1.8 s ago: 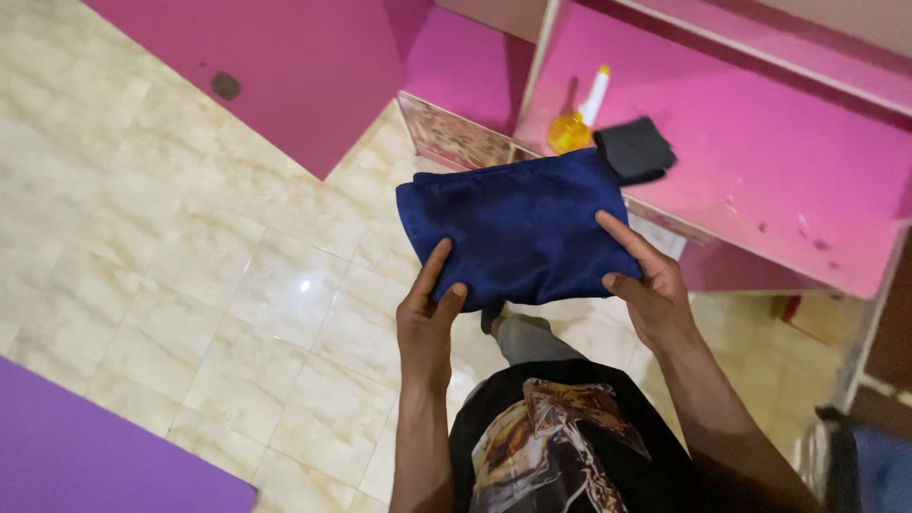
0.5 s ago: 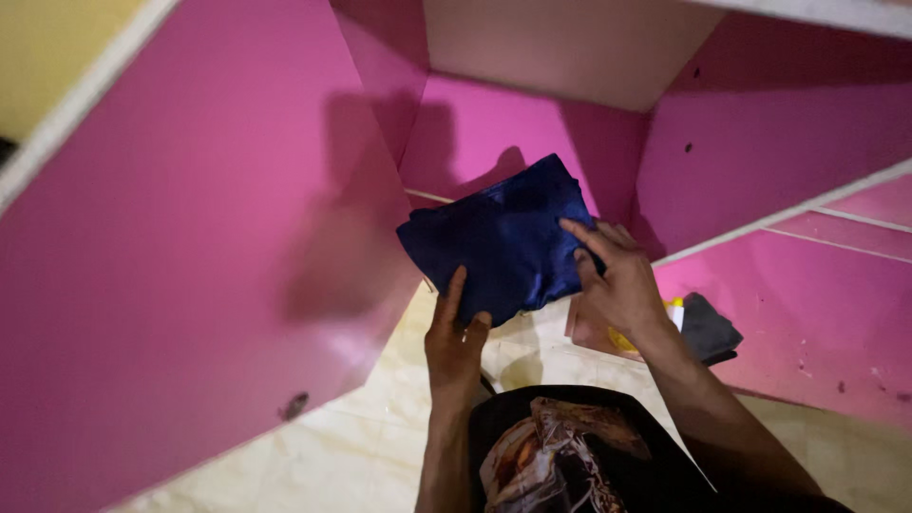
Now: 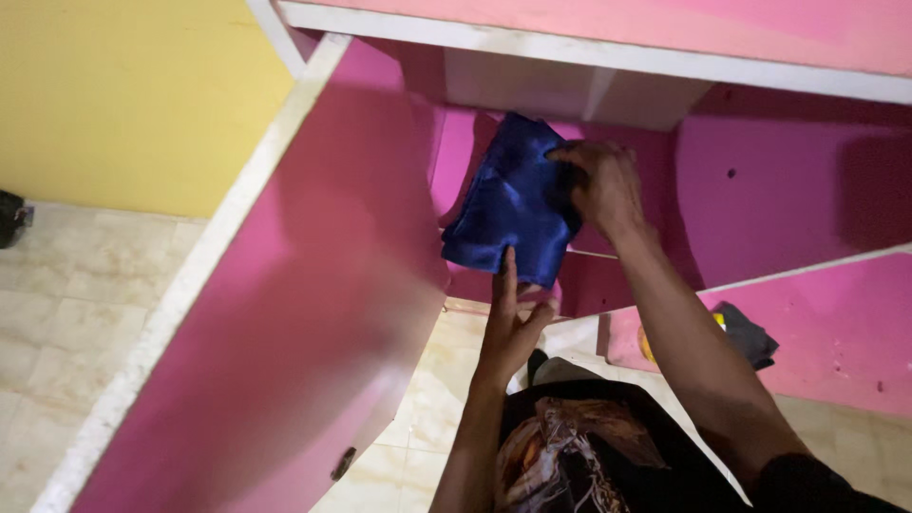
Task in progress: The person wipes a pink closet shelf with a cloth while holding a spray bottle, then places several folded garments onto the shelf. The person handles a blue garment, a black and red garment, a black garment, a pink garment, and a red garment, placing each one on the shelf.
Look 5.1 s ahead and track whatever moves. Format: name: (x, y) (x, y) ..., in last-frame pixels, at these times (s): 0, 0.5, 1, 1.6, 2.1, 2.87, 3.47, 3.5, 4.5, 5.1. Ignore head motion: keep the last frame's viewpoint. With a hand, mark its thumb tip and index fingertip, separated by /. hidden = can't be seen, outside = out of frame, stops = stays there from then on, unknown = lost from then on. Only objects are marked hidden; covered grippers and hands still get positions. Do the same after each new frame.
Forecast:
navy blue satin garment: (513, 200) (484, 178) (485, 182) (480, 175) (480, 192) (481, 176) (481, 176) (481, 176) hidden hidden
left hand: (552, 305)/(509, 244) (525, 272)/(476, 227) (515, 241)/(461, 210) (533, 245)/(496, 206) (530, 267)/(498, 225) (636, 363)/(617, 307) outside outside outside outside
right hand: (586, 189)/(553, 158) (529, 147)/(502, 100) (538, 181)/(536, 143) (525, 174)/(518, 145) (556, 180)/(543, 169) (667, 392)/(698, 327) outside outside outside outside

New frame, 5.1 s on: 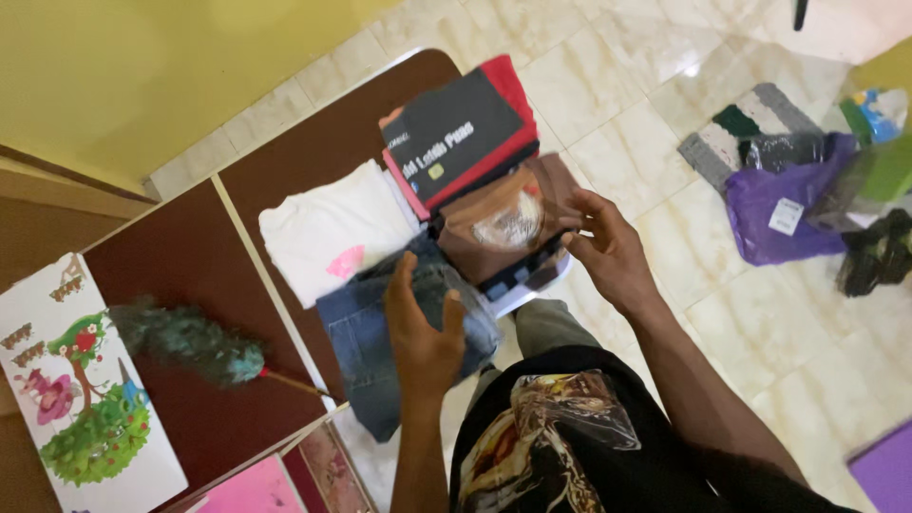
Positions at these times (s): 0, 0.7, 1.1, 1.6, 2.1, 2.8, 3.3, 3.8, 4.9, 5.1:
black and red printed garment: (459, 131) (459, 131) (457, 128) (453, 126) (449, 159) (400, 401) outside outside outside outside
left hand: (455, 293)/(408, 260) (436, 200)/(411, 201) (432, 192)/(434, 202) (423, 184)/(421, 185) (427, 224)/(387, 187) (435, 493)/(364, 476) outside outside outside outside
right hand: (565, 239)/(572, 194) (546, 143)/(546, 126) (523, 123)/(523, 127) (525, 109)/(522, 104) (525, 120)/(488, 101) (458, 327)/(422, 299) outside outside outside outside

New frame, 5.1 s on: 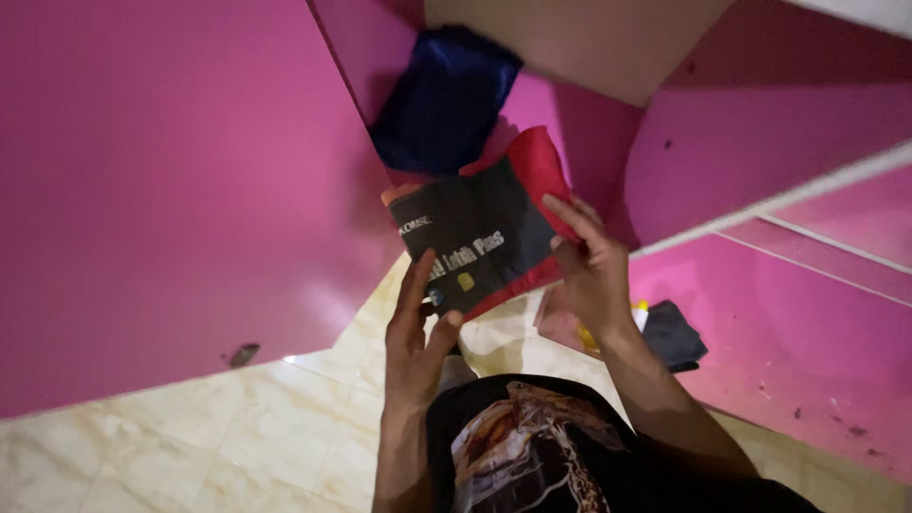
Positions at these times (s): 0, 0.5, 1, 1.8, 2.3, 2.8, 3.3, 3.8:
black and red printed garment: (482, 228) (448, 108) (433, 104) (427, 116) (431, 121) (431, 121) (431, 121) hidden
left hand: (460, 312)/(429, 251) (464, 230)/(429, 160) (453, 203)/(413, 156) (448, 184)/(406, 131) (461, 209)/(429, 157) (539, 301)/(540, 238) (694, 468)/(731, 414) outside
right hand: (556, 243)/(547, 202) (534, 108)/(512, 62) (478, 75)/(467, 38) (451, 115)/(459, 97) (482, 172)/(501, 117) (560, 326)/(595, 274) (706, 486)/(776, 464) outside

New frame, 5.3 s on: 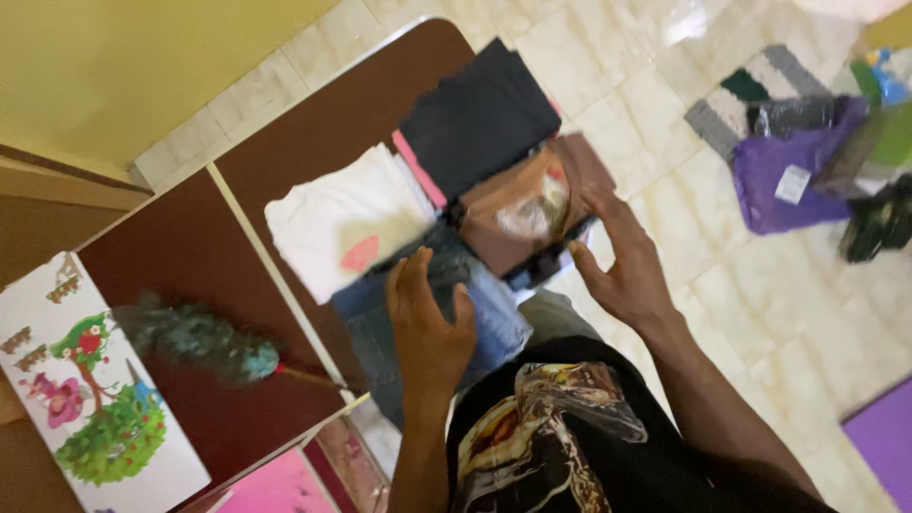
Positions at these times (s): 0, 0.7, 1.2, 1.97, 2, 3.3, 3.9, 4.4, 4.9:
plain black garment: (477, 121) (477, 108) (474, 110) (446, 230) (442, 242) outside outside outside outside
left hand: (458, 290)/(425, 253) (452, 190)/(420, 189) (450, 171)/(445, 175) (426, 294)/(385, 281) (426, 309)/(377, 295) outside outside outside outside
right hand: (572, 245)/(587, 190) (542, 124)/(548, 83) (542, 113)/(543, 93) (516, 187)/(484, 153) (513, 195)/(478, 164) outside outside outside outside

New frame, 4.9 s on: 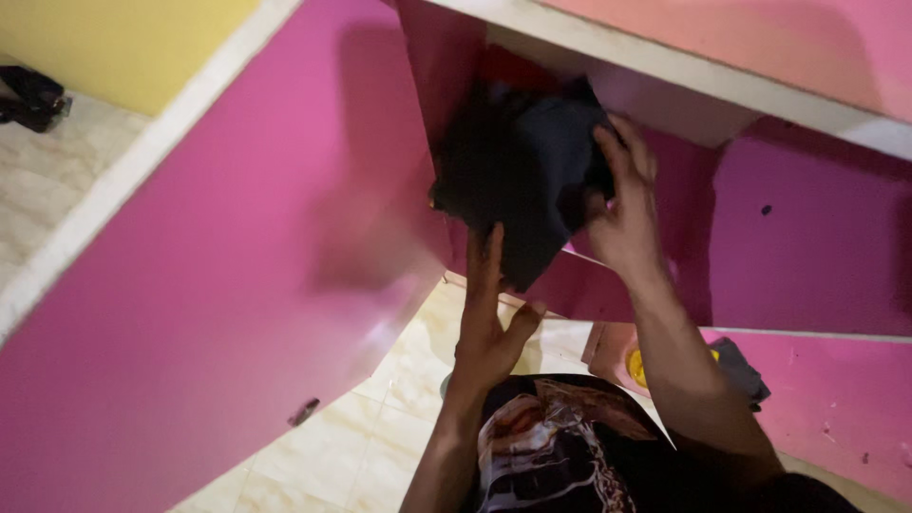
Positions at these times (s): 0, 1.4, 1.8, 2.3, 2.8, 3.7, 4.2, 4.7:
plain black garment: (522, 174) (484, 173) (503, 157) (503, 157) hidden hidden hidden hidden
left hand: (544, 301)/(497, 225) (505, 266)/(481, 206) (532, 318)/(514, 258) (675, 505)/(699, 443) outside outside outside outside
right hand: (601, 198)/(598, 131) (532, 186)/(545, 160) (564, 296)/(588, 242) outside/(747, 480) outside outside outside outside

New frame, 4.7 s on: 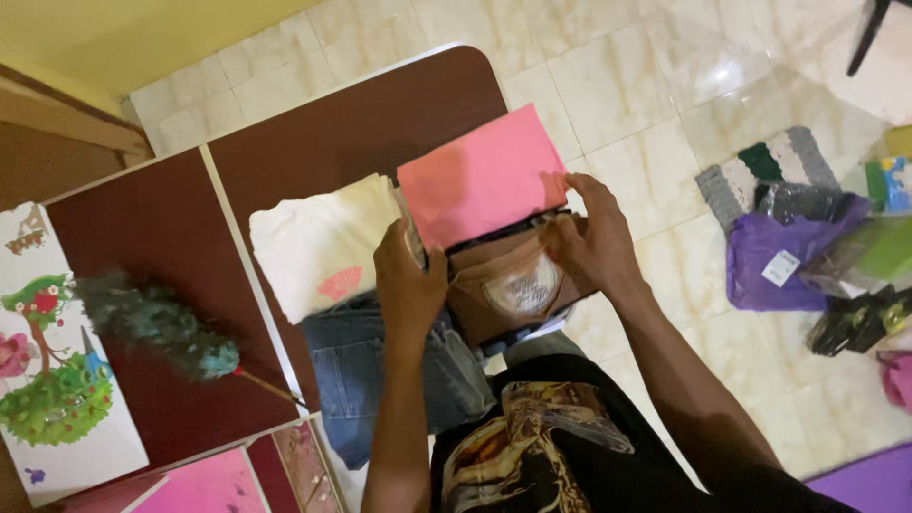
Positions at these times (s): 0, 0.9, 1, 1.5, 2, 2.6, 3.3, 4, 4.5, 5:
pink folded garment: (482, 177) (482, 183) (486, 185) (500, 182) (529, 197) (386, 335) outside outside outside outside
left hand: (436, 247)/(403, 217) (436, 224)/(426, 210) (437, 228)/(424, 211) (458, 234)/(436, 238) (481, 264)/(466, 252) (348, 435)/(313, 406) outside outside outside outside
right hand: (567, 221)/(574, 181) (540, 163)/(545, 145) (543, 170)/(546, 151) (552, 174)/(568, 133) (559, 176)/(558, 127) (423, 256)/(413, 236) outside outside outside outside

